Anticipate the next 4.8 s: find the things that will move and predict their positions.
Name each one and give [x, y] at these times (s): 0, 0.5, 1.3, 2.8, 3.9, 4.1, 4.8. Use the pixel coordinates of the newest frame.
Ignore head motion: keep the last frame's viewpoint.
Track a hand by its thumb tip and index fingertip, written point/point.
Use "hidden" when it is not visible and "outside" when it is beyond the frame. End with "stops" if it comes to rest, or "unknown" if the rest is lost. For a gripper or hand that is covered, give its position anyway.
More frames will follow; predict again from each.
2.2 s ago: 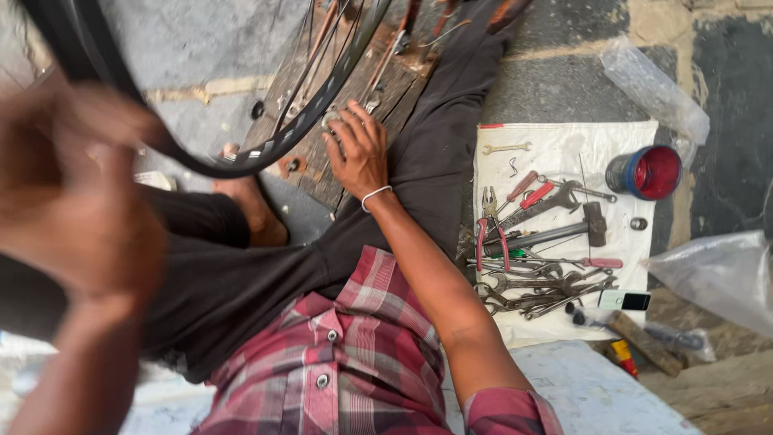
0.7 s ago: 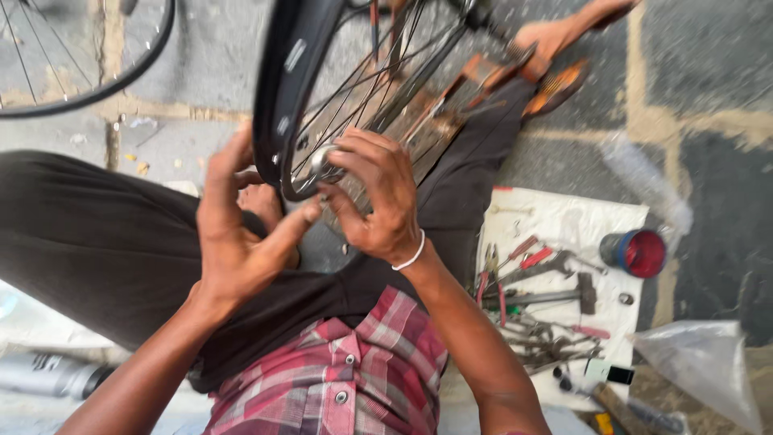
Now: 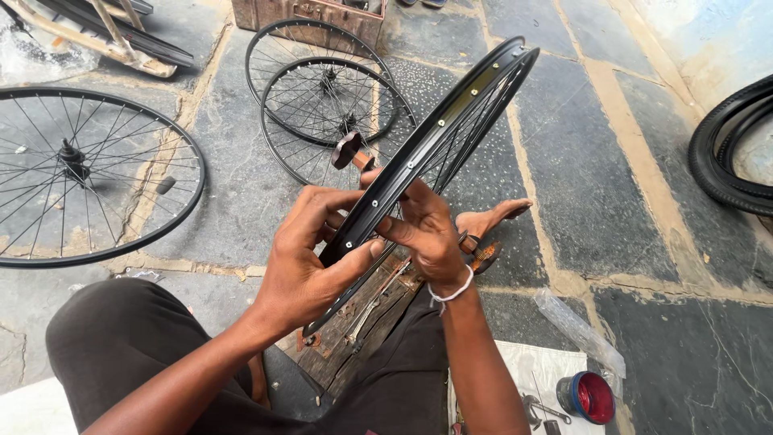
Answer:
black spoked bicycle wheel: [423, 175] [428, 167] [399, 175] hidden [346, 216] stops
round silver spoke key: hidden hidden [484, 200] [487, 198] [349, 276] stops
left hand: [378, 248]/[366, 196] [374, 246]/[358, 182] [348, 233]/[344, 180] unknown
right hand: [381, 222]/[374, 179] [362, 204]/[389, 192] [478, 203]/[485, 204] [479, 201]/[485, 202] [343, 285]/[350, 277] [345, 281]/[351, 273] [347, 280]/[353, 271]

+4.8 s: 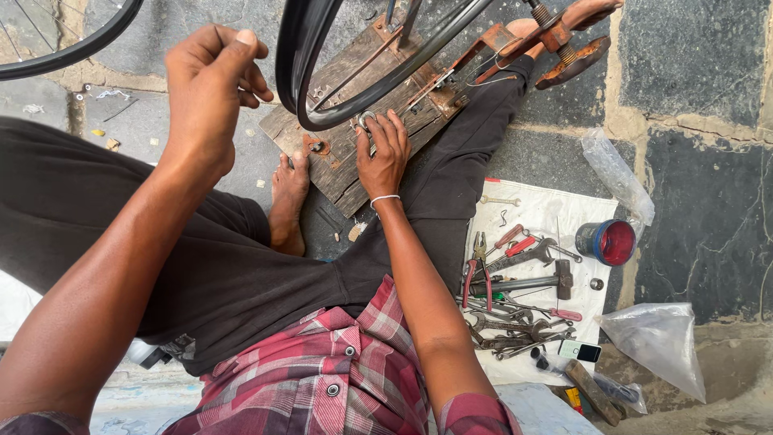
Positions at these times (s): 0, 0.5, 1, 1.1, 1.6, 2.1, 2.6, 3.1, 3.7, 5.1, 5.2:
black spoked bicycle wheel: [374, 42] [374, 42] [371, 45] [368, 45] [369, 49] [369, 46] [353, 46] [357, 40] [361, 34] outside outside
round silver spoke key: [367, 122] [368, 121] [369, 122] [368, 122] [368, 123] [367, 124] [365, 120] [365, 119] [367, 113] [469, 27] [462, 15]
left hand: [249, 38]/[260, 57] [276, 135]/[273, 91] [322, 136]/[304, 113] [321, 132]/[305, 115] [310, 80]/[295, 70] [326, 80]/[305, 65] [307, 108]/[292, 103] unknown
right hand: [361, 131]/[368, 120] [362, 132]/[368, 121] [363, 132]/[368, 121] [362, 132]/[368, 121] [363, 131]/[370, 121] [363, 133]/[369, 122] [360, 130]/[366, 120] [360, 128]/[366, 119] [360, 125]/[367, 114] [433, 18]/outside outside

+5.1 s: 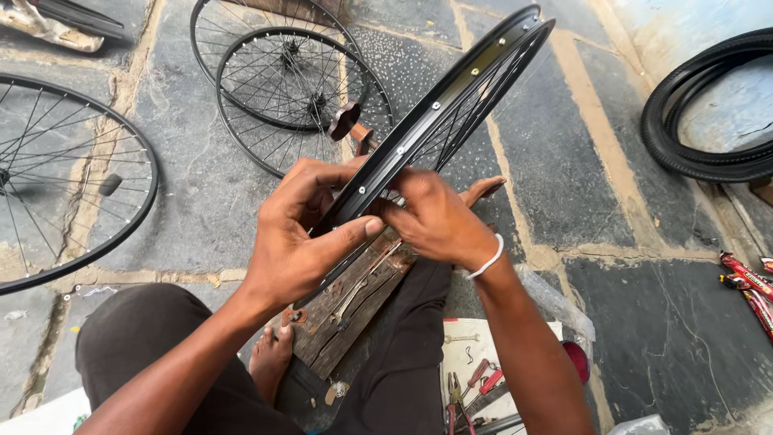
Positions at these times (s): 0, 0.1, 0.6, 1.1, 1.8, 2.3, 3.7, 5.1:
black spoked bicycle wheel: [429, 139] [424, 143] [426, 141] [428, 135] [428, 134] [431, 128] [338, 144] [338, 144]
round silver spoke key: [394, 199] [390, 194] [390, 192] hidden hidden [397, 201] [347, 319] [312, 305]
left hand: [375, 226]/[361, 178] [375, 224]/[362, 173] [372, 221]/[352, 166] [373, 221]/[360, 174] [372, 219]/[352, 165] [375, 223]/[359, 174] [303, 245]/[305, 238] [301, 248]/[301, 251]
right hand: [375, 197]/[359, 163] [371, 186]/[365, 164] [378, 199]/[377, 170] [378, 199]/[361, 165] [374, 198]/[374, 171] [379, 194]/[382, 169] [352, 322]/[347, 325] [309, 312]/[312, 311]

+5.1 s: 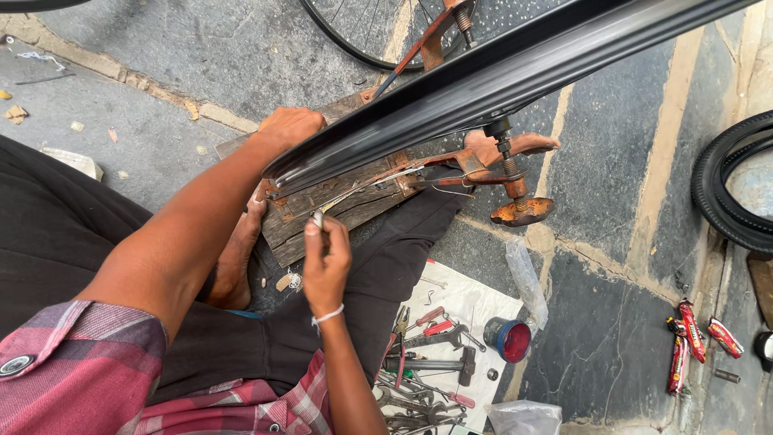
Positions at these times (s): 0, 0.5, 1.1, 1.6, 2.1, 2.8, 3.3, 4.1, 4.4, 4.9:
black spoked bicycle wheel: [483, 85] [483, 85] [483, 85] [483, 85] [483, 85] [563, 181] [615, 159] [611, 214] [628, 222] [656, 211]
round silver spoke key: [318, 220] [308, 211] [298, 210] [295, 214] [375, 244] [468, 221] [478, 213] [491, 203] [480, 243] [497, 252]
left hand: [321, 134]/[318, 135] [323, 132]/[312, 136] [324, 138]/[316, 139] [327, 137]/[318, 138] [367, 22]/[353, 36] [446, 271]/[460, 188] [451, 286]/[473, 203] [460, 294]/[488, 190] [454, 291]/[473, 208] [464, 309]/[485, 217]
right hand: [313, 228]/[314, 225] [292, 213]/[307, 213] [284, 198]/[300, 209] [284, 199]/[300, 215] [365, 257]/[373, 249] [459, 232]/[470, 155] [456, 210]/[475, 170] [482, 227]/[506, 198] [479, 264]/[490, 185] [481, 266]/[487, 193]

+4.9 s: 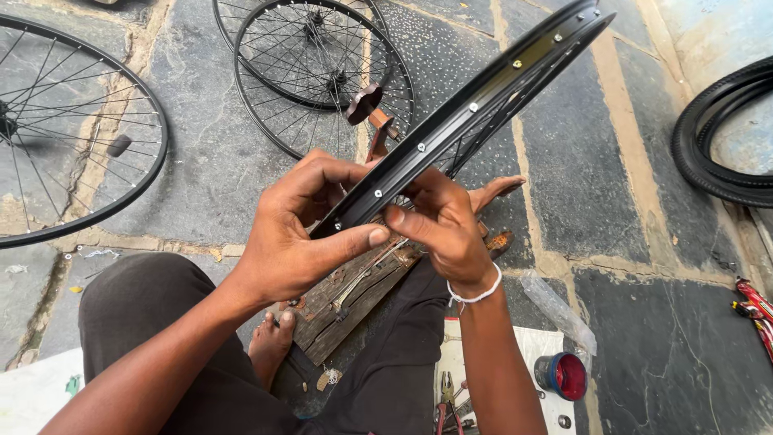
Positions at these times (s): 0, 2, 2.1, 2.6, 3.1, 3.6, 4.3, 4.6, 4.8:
black spoked bicycle wheel: [447, 133] hidden [367, 202] [350, 207] stops
round silver spoke key: [401, 203] [500, 177] [497, 174] [440, 226] [331, 255] [331, 258] [346, 261] stops
right hand: [392, 213]/[380, 173] [492, 177]/[501, 186] [492, 173]/[501, 183] [422, 238]/[433, 232] [325, 265]/[332, 257] [325, 266]/[331, 258] [340, 269]/[346, 263] stops

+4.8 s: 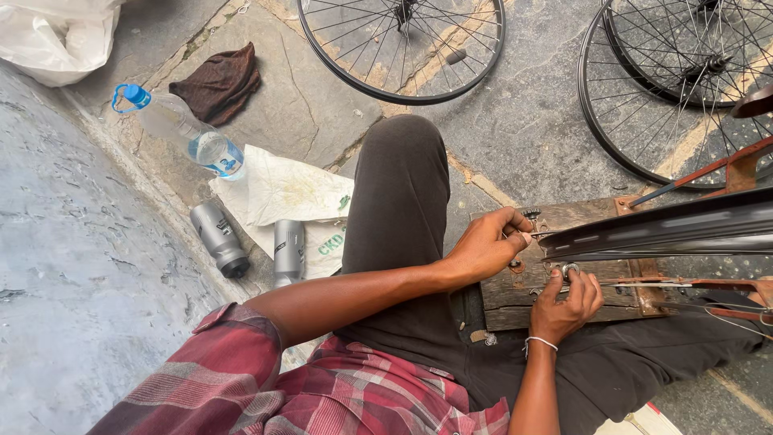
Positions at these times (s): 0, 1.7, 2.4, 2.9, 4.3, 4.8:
black spoked bicycle wheel: [676, 227] [666, 249] [665, 226] outside outside outside
round silver spoke key: [569, 272] [554, 261] [565, 263] outside hidden hidden
left hand: [527, 238]/[528, 231] [675, 229]/[675, 201] [570, 237]/[569, 217] [719, 307]/outside [691, 282]/[734, 214] [560, 298]/[588, 262]
right hand: [558, 273]/[569, 272] [541, 265]/[551, 264] [554, 267]/[564, 264] [755, 290]/outside [725, 260]/[759, 235] [627, 198]/[706, 160]

